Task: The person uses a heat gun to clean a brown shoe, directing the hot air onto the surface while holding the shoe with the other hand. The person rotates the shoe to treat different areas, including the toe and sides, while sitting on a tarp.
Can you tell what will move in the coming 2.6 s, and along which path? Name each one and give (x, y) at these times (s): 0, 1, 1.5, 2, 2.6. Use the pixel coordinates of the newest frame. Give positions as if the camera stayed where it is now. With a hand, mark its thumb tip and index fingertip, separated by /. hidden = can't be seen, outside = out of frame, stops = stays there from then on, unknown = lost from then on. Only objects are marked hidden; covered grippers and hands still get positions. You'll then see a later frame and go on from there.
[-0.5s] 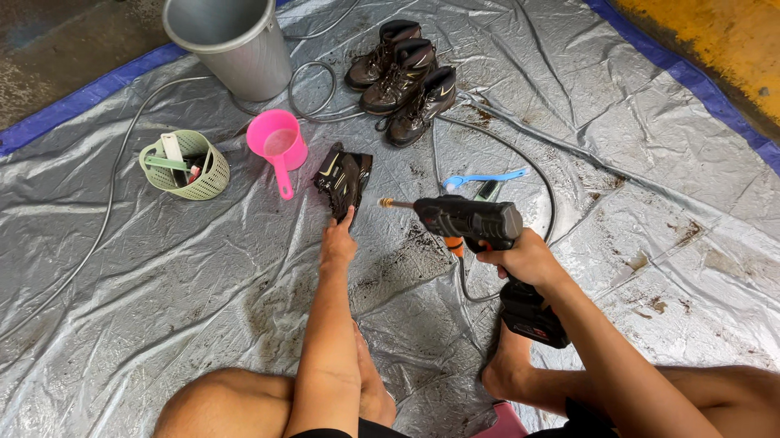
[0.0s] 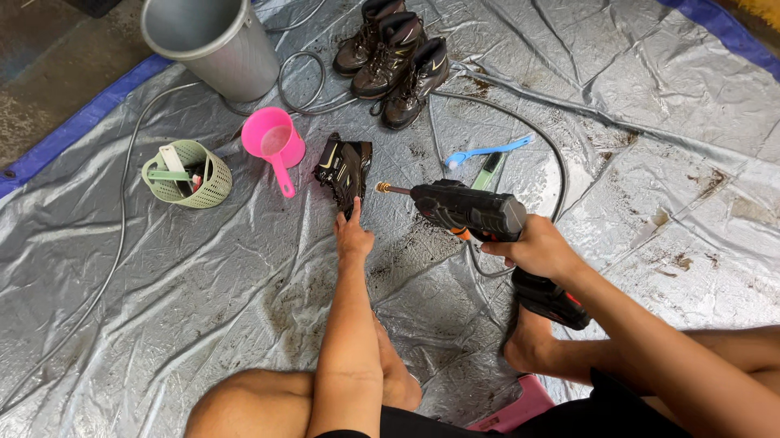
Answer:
black cordless spray gun: (475, 213) (468, 221) (470, 222) (458, 220) (439, 238)
left hand: (367, 231)/(354, 198) (373, 228)/(364, 202) (360, 229)/(348, 203) (352, 228)/(347, 203) (346, 229)/(349, 209)
right hand: (485, 249)/(492, 248) (478, 257)/(491, 259) (480, 257)/(491, 260) (476, 251)/(482, 248) (462, 269)/(474, 263)

